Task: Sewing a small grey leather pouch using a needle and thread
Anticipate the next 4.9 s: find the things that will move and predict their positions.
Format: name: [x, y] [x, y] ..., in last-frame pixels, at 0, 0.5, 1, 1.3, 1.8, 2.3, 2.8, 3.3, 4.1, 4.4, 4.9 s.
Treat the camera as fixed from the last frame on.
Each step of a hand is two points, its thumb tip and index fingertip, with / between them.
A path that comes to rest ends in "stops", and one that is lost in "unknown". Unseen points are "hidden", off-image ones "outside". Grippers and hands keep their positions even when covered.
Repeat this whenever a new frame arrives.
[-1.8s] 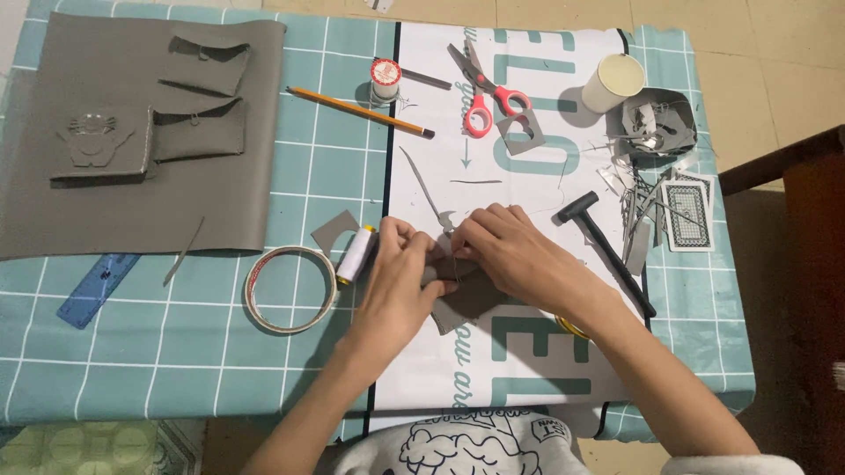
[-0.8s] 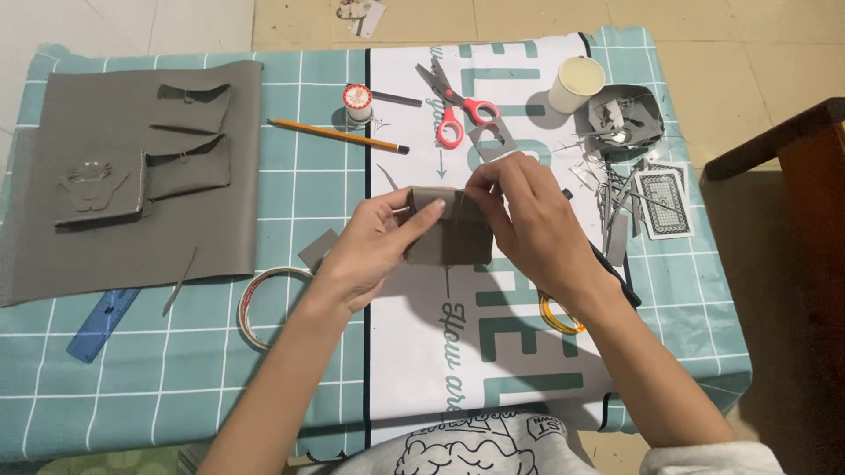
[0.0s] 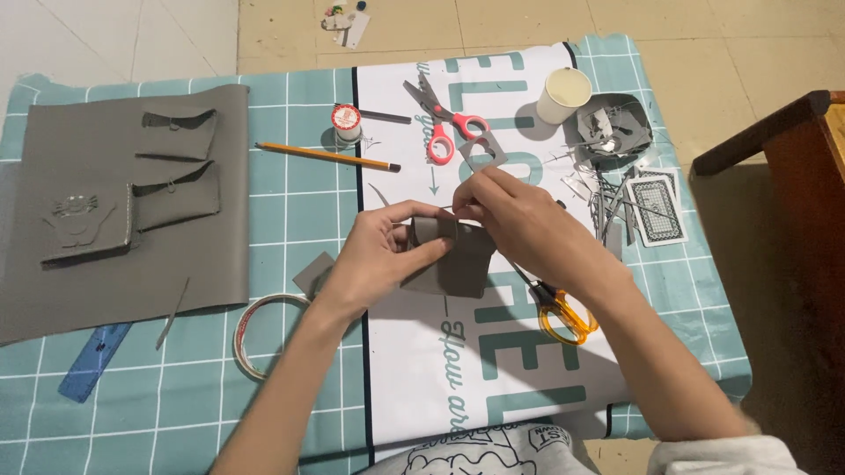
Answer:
small grey leather pouch: [449, 256] [424, 257] [437, 269] [435, 267] [441, 270] [475, 309] [474, 314] [465, 288] [467, 270] [466, 265] [440, 229]
sewing needle with white thread: [449, 210] [529, 204] [489, 215] [593, 159] [708, 164] [694, 116] [705, 90] [629, 94] [588, 138] [577, 138] [445, 239]
left hand: [448, 250]/[451, 220] [428, 241]/[433, 226] [439, 258]/[443, 239] [436, 252]/[440, 237] [446, 255]/[450, 238] [478, 292]/[485, 271] [471, 314]/[479, 275] [458, 291]/[463, 250] [458, 273]/[461, 224] [457, 274]/[458, 224] [439, 213]/[437, 179]
right hand: [474, 210]/[467, 211] [550, 201]/[537, 205] [515, 189]/[489, 208] [635, 131]/[630, 133] [746, 155]/[712, 164] [732, 103]/[686, 120] [721, 88]/[671, 97] [675, 92]/[632, 97] [625, 120]/[589, 125] [596, 126]/[574, 134] [451, 253]/[457, 236]

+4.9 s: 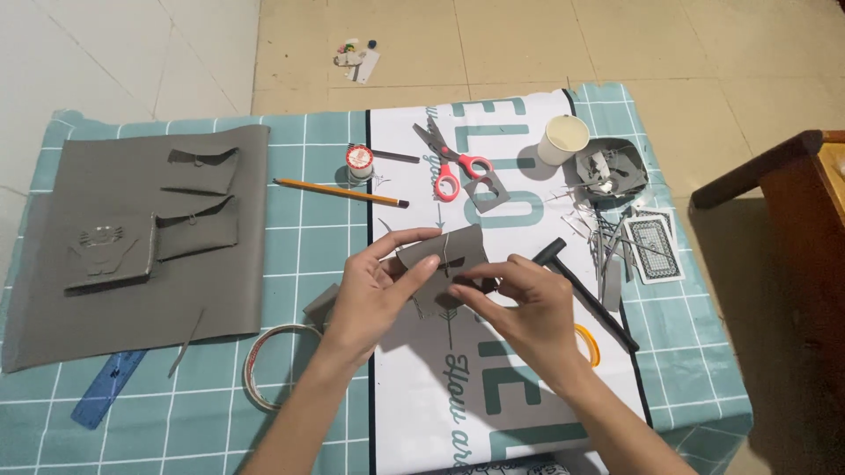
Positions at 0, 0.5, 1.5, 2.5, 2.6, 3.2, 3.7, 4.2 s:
small grey leather pouch: [445, 269] [447, 274] [445, 291] [458, 304] [458, 304] [452, 279] [441, 277] [446, 274]
sewing needle with white thread: [449, 278] [449, 274] [740, 203] [474, 283] [475, 284] [480, 281] [463, 290] [447, 279]
left hand: [444, 255]/[443, 222] [440, 269]/[440, 239] [444, 278]/[445, 252] [447, 296]/[456, 262] [447, 299]/[455, 261] [444, 273]/[438, 239] [437, 270]/[429, 246] [444, 271]/[434, 252]
right hand: [455, 291]/[461, 276] [456, 284]/[457, 275] [752, 223]/[714, 160] [506, 279]/[490, 283] [505, 278]/[489, 283] [489, 283]/[483, 281] [459, 296]/[474, 288] [451, 284]/[456, 275]

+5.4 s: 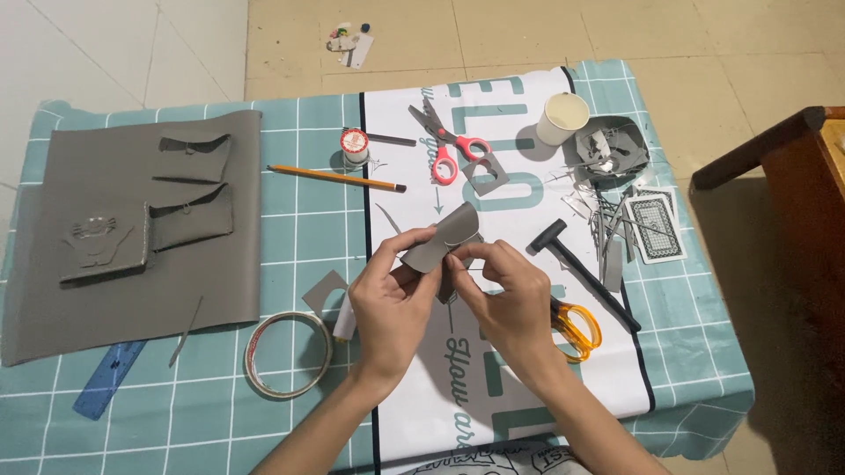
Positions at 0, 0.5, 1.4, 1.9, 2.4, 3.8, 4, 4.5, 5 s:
small grey leather pouch: [444, 248] [443, 250] [445, 256] [451, 265] [462, 297] [416, 356] [412, 358] [408, 358] [402, 364]
sewing needle with white thread: [449, 252] [458, 247] [464, 252] [480, 257] [714, 102] [447, 300] [446, 300] [442, 305] [453, 301]
left hand: [441, 264]/[433, 232] [432, 263]/[430, 228] [434, 258]/[431, 231] [445, 251]/[439, 228] [453, 263]/[457, 257] [444, 299]/[434, 300] [445, 301]/[437, 303] [454, 313]/[436, 316] [444, 305]/[450, 317]
right hand: [455, 261]/[454, 256] [466, 258]/[463, 249] [461, 265]/[466, 256] [490, 273]/[490, 244] [698, 108]/[711, 73] [468, 304]/[455, 296] [469, 305]/[454, 299] [469, 306]/[449, 304] [488, 300]/[471, 303]

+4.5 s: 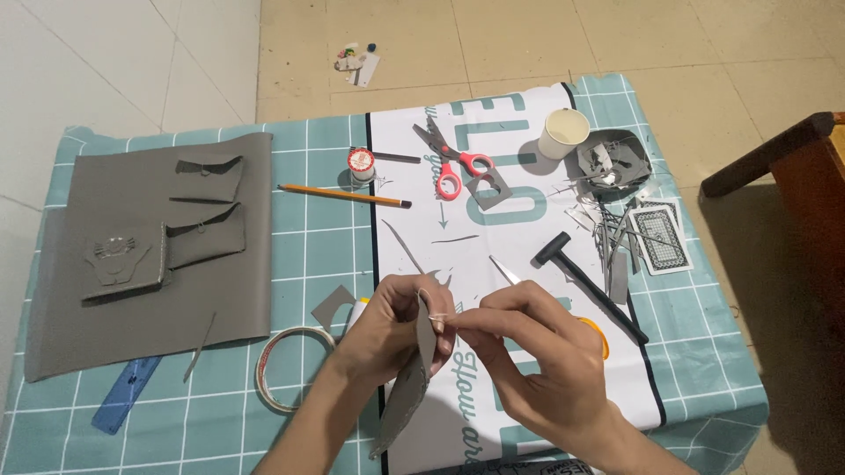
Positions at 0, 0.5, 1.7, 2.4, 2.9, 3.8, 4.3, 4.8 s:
small grey leather pouch: [411, 372] [405, 377] [471, 351] [472, 327] [466, 319] [440, 286] [448, 318] [448, 333]
sewing needle with white thread: [442, 319] [453, 315] [490, 282] [485, 273] [504, 282] [538, 317] [465, 265] [465, 270]
left hand: [456, 327]/[438, 330] [445, 319]/[451, 331] [477, 300]/[477, 296] [469, 286]/[470, 282] [463, 277]/[462, 272] [428, 253]/[431, 256] [457, 274]/[459, 267] [459, 292]/[462, 290]
right hand: [468, 320]/[449, 319] [486, 315]/[470, 318] [485, 296]/[487, 289] [500, 274]/[483, 281] [557, 305]/[545, 312] [557, 342]/[542, 320] [472, 262]/[465, 257] [472, 263]/[465, 265]

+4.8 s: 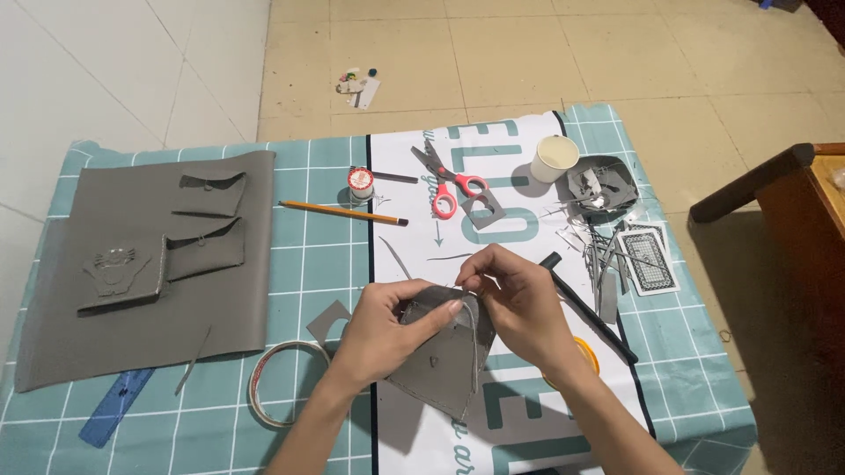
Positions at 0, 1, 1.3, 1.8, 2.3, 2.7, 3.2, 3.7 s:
small grey leather pouch: [442, 348] [438, 317] [441, 313] [445, 320] [440, 338] [442, 342] [439, 339] [427, 334]
sewing needle with white thread: [459, 286] [456, 291] [459, 289] [459, 290] [466, 302] [468, 304] [476, 303] [463, 301]
left hand: [453, 307]/[457, 305] [436, 279]/[439, 287] [438, 283]/[444, 282] [442, 285]/[444, 302] [450, 301]/[457, 300] [456, 304]/[462, 307] [452, 299]/[449, 313] [442, 294]/[438, 309]
right hand: [466, 280]/[459, 282] [465, 296]/[463, 291] [469, 296]/[465, 290] [472, 294]/[467, 293] [485, 302]/[475, 304] [491, 307]/[477, 306] [489, 302]/[485, 307] [470, 300]/[471, 304]

